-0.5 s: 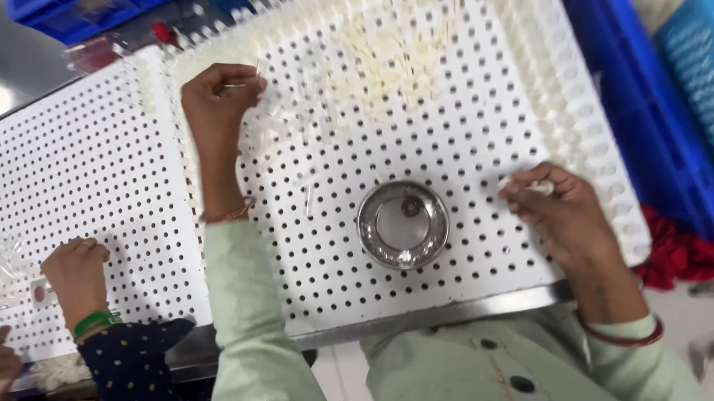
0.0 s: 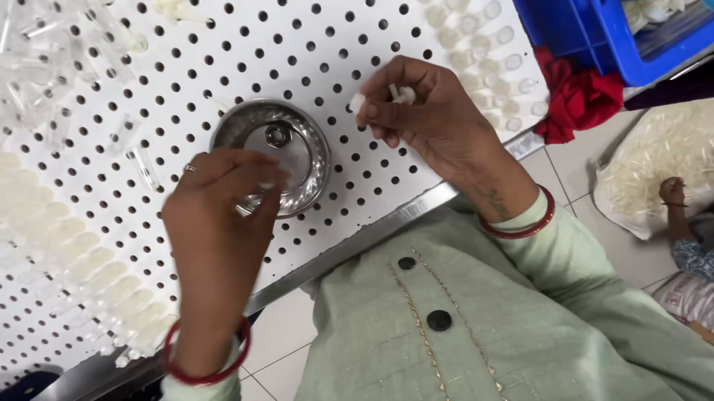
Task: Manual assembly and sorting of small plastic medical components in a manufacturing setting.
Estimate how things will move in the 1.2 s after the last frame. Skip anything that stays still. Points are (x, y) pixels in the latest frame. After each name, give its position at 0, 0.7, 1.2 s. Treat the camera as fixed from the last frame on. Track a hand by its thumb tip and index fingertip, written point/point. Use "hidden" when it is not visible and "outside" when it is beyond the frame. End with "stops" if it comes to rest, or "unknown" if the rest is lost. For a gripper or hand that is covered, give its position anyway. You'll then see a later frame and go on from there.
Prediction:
clear plastic tube: (254, 199) (278, 198) outside
small white plastic cap: (358, 105) (314, 201) outside
small bunch of cream plastic parts: (402, 96) (389, 188) (395, 80)
left hand: (287, 195)/(289, 175) (274, 200)/(261, 179) (43, 30)/(8, 36)
right hand: (372, 109)/(370, 94) (330, 191)/(326, 184) (367, 95)/(359, 73)

